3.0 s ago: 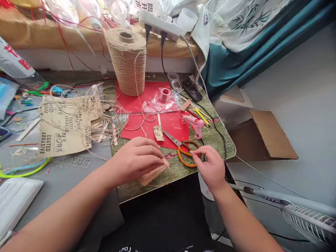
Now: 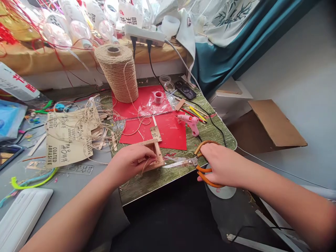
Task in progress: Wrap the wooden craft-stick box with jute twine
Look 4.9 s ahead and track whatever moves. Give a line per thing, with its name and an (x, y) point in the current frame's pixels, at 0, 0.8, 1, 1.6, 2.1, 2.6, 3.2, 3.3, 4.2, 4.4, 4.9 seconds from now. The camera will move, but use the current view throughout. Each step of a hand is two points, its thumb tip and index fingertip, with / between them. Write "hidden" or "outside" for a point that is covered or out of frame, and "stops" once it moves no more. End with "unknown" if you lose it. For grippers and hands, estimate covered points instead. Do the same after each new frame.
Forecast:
orange-handled scissors: (192, 162) (186, 161) (186, 160) (187, 162) (187, 161) (187, 161) (188, 160) (189, 160) (184, 146) (180, 147) (180, 147)
short piece of jute twine: (145, 166) (146, 166) (146, 166) (147, 166) (146, 166) (147, 166) (147, 167) (147, 166) (136, 155) stops
left hand: (152, 159)/(154, 159) (153, 160)/(156, 160) (154, 161)/(156, 161) (153, 160)/(155, 160) (153, 160)/(156, 160) (154, 160)/(156, 159) (155, 160)/(156, 159) (155, 160)/(156, 159) (146, 147)/(145, 146) stops
right hand: (199, 178)/(204, 162) (189, 170)/(196, 160) (190, 168)/(196, 159) (191, 170)/(198, 160) (190, 171)/(197, 161) (197, 168)/(200, 160) (197, 158)/(199, 158) (199, 157)/(199, 156) (193, 155)/(187, 149) (169, 171)/(158, 159) (166, 171)/(155, 164)

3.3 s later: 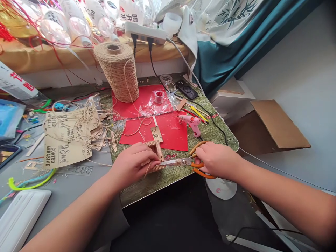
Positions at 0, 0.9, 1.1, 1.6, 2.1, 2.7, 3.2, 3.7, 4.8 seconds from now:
wooden craft-stick box: (149, 155) (148, 159) (146, 159) (145, 161) (146, 160) (145, 161) (142, 161) (143, 161) (145, 158)
orange-handled scissors: (190, 162) (186, 147) (182, 149) stops
short piece of jute twine: (148, 169) (137, 157) (136, 158) (138, 157) (139, 157) (144, 155) (168, 191) (151, 195) (154, 143)
left hand: (156, 162)/(157, 161) (147, 148)/(146, 147) (147, 148)/(147, 148) (147, 148)/(146, 149) (148, 148)/(147, 149) (148, 148)/(148, 149) (162, 211)/(166, 213) (147, 162)/(151, 145) (146, 154)/(151, 148)
right hand: (201, 159)/(201, 158) (195, 157)/(189, 151) (170, 174)/(159, 161) (167, 174)/(156, 166) (153, 173)/(150, 146) (165, 170)/(157, 168) (168, 196)/(165, 198) (183, 175)/(182, 182) (159, 147)/(159, 148)

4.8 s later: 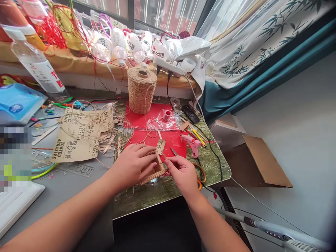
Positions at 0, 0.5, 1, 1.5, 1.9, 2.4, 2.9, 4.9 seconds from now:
wooden craft-stick box: (151, 168) (149, 169) (151, 169) (150, 170) (151, 170) (153, 170) (152, 166) (146, 162)
short piece of jute twine: (162, 156) (158, 156) (159, 158) (160, 163) (161, 163) (165, 170) (162, 163) hidden
left hand: (154, 165)/(158, 160) (152, 162)/(159, 155) (154, 163)/(161, 155) (154, 162)/(161, 155) (153, 164)/(161, 156) (156, 168)/(162, 165) (156, 174)/(165, 168) (160, 174)/(163, 172)
right hand: (166, 160)/(165, 161) (162, 160)/(162, 166) (162, 162)/(159, 163) (167, 174)/(160, 169) (168, 177)/(161, 168) (169, 182)/(166, 170) (170, 180)/(161, 170) unknown

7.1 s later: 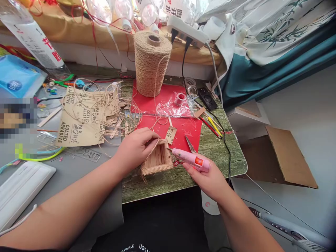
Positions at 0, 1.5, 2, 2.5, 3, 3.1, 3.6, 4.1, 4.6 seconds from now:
pink hot glue gun: (193, 160) (199, 175) (201, 177) (216, 143) (211, 142) stops
short piece of jute twine: (151, 150) (150, 152) (151, 152) (151, 152) (167, 164) (170, 167) (189, 182) (175, 147) (171, 146)
left hand: (158, 140)/(158, 143) (157, 140)/(158, 143) (158, 140)/(158, 143) (158, 142)/(161, 140) (168, 194)/(168, 197) (175, 207)/(173, 210) (169, 202)/(185, 219) (160, 146)/(162, 139) (159, 148)/(162, 146)
right hand: (183, 164)/(177, 153) (189, 182)/(184, 173) (193, 183)/(188, 177) (211, 147)/(211, 141) (232, 160)/(229, 156) (197, 178)/(186, 184) (190, 181)/(181, 185) (178, 155)/(177, 151) (181, 151)/(178, 151)

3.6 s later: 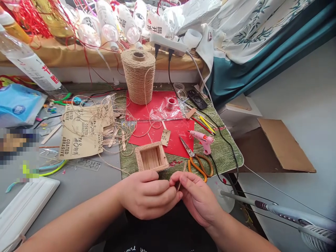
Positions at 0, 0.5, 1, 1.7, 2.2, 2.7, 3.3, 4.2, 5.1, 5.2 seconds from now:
wooden craft-stick box: (152, 158) (153, 161) (152, 165) stops
short piece of jute twine: (182, 178) (167, 147) (164, 147) (160, 153) (162, 155) (161, 153) (163, 157) (164, 162) stops
left hand: (166, 198)/(180, 211) (154, 148)/(155, 142) (153, 151)/(156, 148) (154, 152)/(161, 149) (156, 155)/(162, 150) (155, 151)/(157, 149) (161, 157)/(164, 155) stops
right hand: (181, 176)/(174, 181) (171, 155)/(170, 151) (172, 150)/(170, 151) (164, 158)/(161, 159) (166, 160)/(162, 159) (165, 161)/(161, 159) (166, 162)/(162, 162) (167, 171)/(164, 166) (168, 173)/(165, 170) (168, 172)/(165, 170)

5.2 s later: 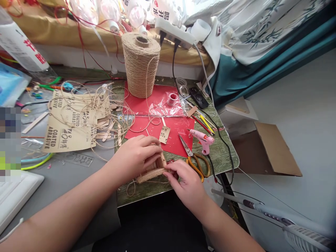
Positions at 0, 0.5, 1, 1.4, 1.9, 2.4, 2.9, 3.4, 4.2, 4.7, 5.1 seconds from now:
wooden craft-stick box: (151, 166) (151, 166) (151, 162) (153, 160) (153, 160) (152, 160) (152, 161) (153, 158) (150, 156) (152, 156) (153, 156)
orange-handled scissors: (191, 155) (191, 155) (191, 155) (191, 155) (191, 155) (191, 155) (191, 155) (193, 158) (204, 173) (196, 174) (196, 170)
short piece of jute twine: (164, 161) (164, 160) (164, 157) (166, 161) (166, 163) (169, 170) (168, 171) hidden hidden (166, 167) (166, 173)
left hand: (160, 155)/(162, 153) (157, 153)/(162, 147) (150, 141)/(144, 144) (164, 171)/(162, 171) (163, 173)/(169, 168) (164, 172)/(165, 171) (164, 171)/(166, 171) (165, 182)/(178, 180) (154, 169)/(169, 169) (158, 175)/(167, 173) (159, 175)/(167, 173)
right hand: (167, 172)/(164, 170) (167, 175)/(163, 171) (169, 177)/(164, 168) (167, 182)/(165, 169) (171, 179)/(165, 172) (173, 178)/(174, 169) (199, 166)/(202, 170) (199, 170)/(198, 159) (207, 184)/(208, 180) (195, 184)/(200, 180) (197, 181)/(205, 176)

